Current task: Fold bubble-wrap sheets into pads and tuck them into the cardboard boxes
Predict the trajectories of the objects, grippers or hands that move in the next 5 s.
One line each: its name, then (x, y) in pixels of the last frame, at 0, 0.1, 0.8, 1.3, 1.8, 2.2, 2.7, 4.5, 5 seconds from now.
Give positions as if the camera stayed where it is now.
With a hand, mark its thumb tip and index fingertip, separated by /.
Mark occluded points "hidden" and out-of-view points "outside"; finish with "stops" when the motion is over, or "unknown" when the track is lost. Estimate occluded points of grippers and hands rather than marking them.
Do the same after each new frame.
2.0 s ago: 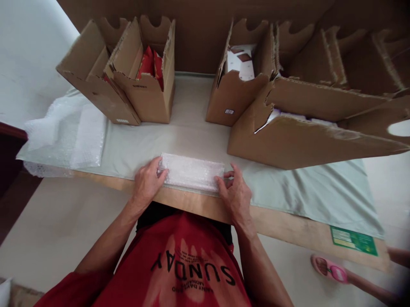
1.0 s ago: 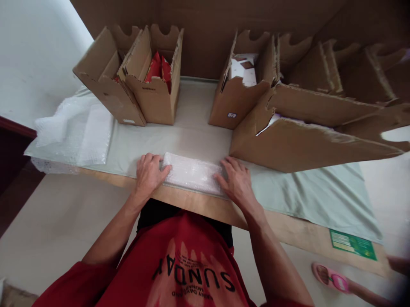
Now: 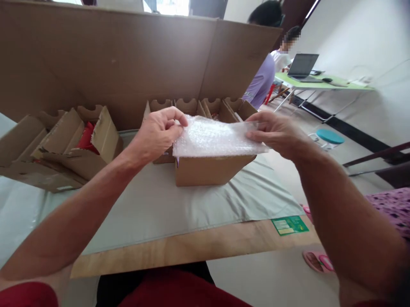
bubble-wrap sheet: (218, 137) (216, 143) (214, 146) (213, 150) (212, 151) (205, 148) (205, 148) (205, 148) (204, 173)
left hand: (179, 131)/(185, 131) (184, 138)/(191, 139) (185, 138)/(188, 143) (185, 145)/(185, 150) (188, 148)/(191, 149) (133, 214)/(141, 212) (111, 238)/(122, 231) (145, 208)/(149, 196) (181, 206)/(166, 181)
right hand: (259, 115)/(241, 127) (237, 136)/(236, 137) (234, 135)/(233, 136) (237, 142)/(232, 140) (233, 141)/(229, 143) (193, 223)/(189, 227) (130, 292)/(112, 290) (219, 196)/(224, 186) (217, 190)/(223, 186)

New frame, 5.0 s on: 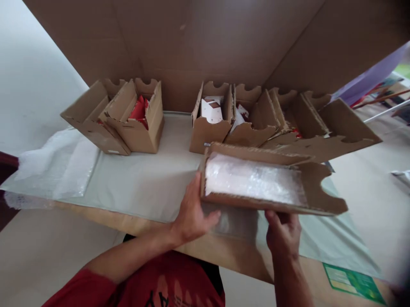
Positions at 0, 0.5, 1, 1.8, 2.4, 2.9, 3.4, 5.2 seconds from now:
bubble-wrap sheet: (253, 182) (148, 170) (160, 152) (182, 105) (182, 105) (182, 105) (182, 105) (180, 108)
cardboard box with white and purple packs: (263, 183) (149, 172) (157, 153) (181, 119) (181, 117) (181, 117) (181, 117) (178, 121)
cardboard box with red snack bags: (138, 117) (138, 117) (138, 117) (138, 117) (141, 121) (126, 164) (132, 166) (273, 163)
left hand: (216, 208)/(205, 176) (146, 234)/(131, 212) (169, 224)/(159, 197) (188, 167)/(184, 146) (135, 134)/(139, 132) (83, 221)/(53, 211) (118, 216)/(101, 201) (176, 147)/(169, 137)
right hand: (264, 206)/(270, 202) (183, 166)/(186, 147) (181, 162)/(180, 149) (183, 173)/(181, 177) (181, 171)/(179, 173) (178, 170)/(182, 158) (143, 164)/(144, 150) (348, 150)/(326, 153)

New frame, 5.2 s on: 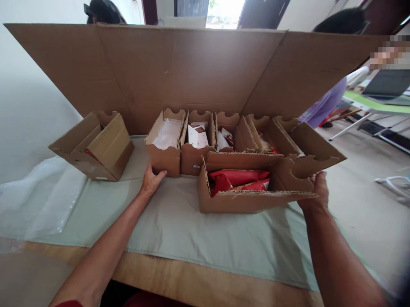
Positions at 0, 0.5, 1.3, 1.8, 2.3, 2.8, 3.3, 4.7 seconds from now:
cardboard box with red snack bags: (256, 183) (253, 181) (243, 183) stops
bubble-wrap sheet: (56, 200) (56, 200) (56, 200) (56, 200) (41, 201) (145, 225) (146, 235) (145, 235)
left hand: (166, 170)/(159, 160) (166, 171)/(158, 161) (158, 182)/(155, 167) (55, 217)/(50, 209) (30, 220)/(34, 207) (169, 271)/(175, 258) (163, 249)/(155, 221) (120, 227)/(117, 212)
right hand: (319, 168)/(303, 170) (315, 161)/(295, 158) unknown

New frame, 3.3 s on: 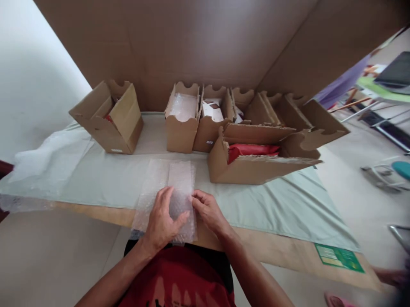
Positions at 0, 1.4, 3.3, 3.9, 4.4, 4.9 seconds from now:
bubble-wrap sheet: (167, 199) (163, 201) (174, 192) stops
left hand: (183, 208)/(175, 187) (141, 193)/(137, 182) (152, 209)/(155, 203) (142, 196)/(142, 199) (144, 191)/(143, 195) (168, 203)/(174, 189)
right hand: (188, 198)/(188, 202) (181, 203)/(186, 189) (196, 203)/(196, 203) (205, 198)/(210, 184) (204, 194)/(210, 181) (203, 192)/(208, 180)

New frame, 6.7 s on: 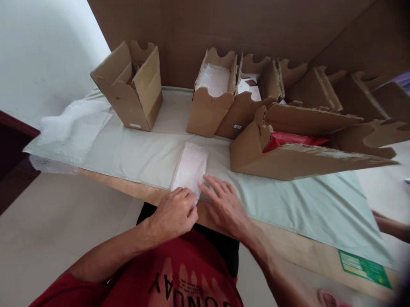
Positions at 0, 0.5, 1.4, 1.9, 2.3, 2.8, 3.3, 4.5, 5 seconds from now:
bubble-wrap sheet: (189, 175) (189, 185) (191, 173) (190, 171) (189, 171) (189, 170) (190, 176) (187, 177) (206, 187)
left hand: (190, 205)/(193, 209) (189, 189)/(193, 190) (186, 178)/(180, 185) (184, 177)/(179, 181) (180, 175)/(177, 171) (181, 189)/(191, 185) (181, 185)/(185, 183) (179, 173)/(174, 157) (199, 186)/(194, 182)
right hand: (210, 197)/(196, 183) (198, 209)/(188, 203) (201, 181)/(202, 191) (199, 178)/(201, 169) (199, 175)/(202, 166) (200, 174)/(203, 165) (203, 189)/(194, 184) (192, 180)/(196, 178) (219, 194)/(219, 178)

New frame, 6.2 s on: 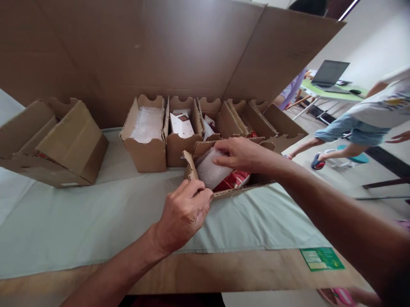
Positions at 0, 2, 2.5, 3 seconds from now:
cardboard box with red snack bags: (234, 171) (188, 185) (180, 198) (56, 203)
bubble-wrap sheet: (214, 168) (151, 194) (136, 220) (33, 246)
left hand: (207, 194)/(212, 197) (171, 219)/(168, 213) unknown
right hand: (215, 160)/(219, 163) (222, 222)/(225, 200) (200, 231)/(203, 200) (92, 185)/(109, 148)

